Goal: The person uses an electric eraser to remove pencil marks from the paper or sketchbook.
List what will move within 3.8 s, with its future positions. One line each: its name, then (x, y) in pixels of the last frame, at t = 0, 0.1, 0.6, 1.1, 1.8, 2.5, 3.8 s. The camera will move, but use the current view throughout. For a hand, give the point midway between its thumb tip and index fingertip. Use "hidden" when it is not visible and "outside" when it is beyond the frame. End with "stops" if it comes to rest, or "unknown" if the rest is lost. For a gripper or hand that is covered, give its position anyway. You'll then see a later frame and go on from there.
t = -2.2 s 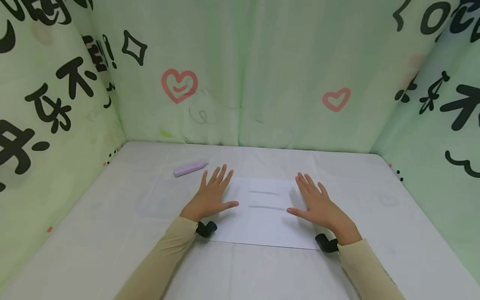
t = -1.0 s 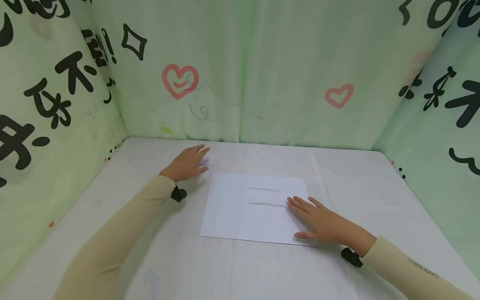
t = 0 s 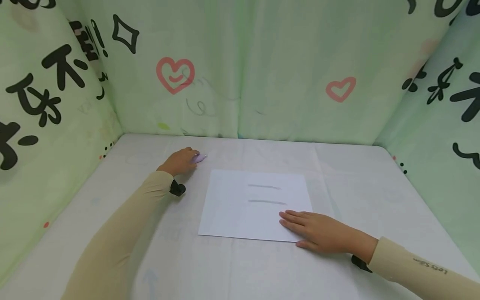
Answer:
lilac electric eraser: (195, 159) (196, 159) (194, 159) (231, 159) (241, 174) stops
left hand: (205, 159) (203, 160) (201, 158) (226, 159) (241, 177) (244, 176) (240, 180)

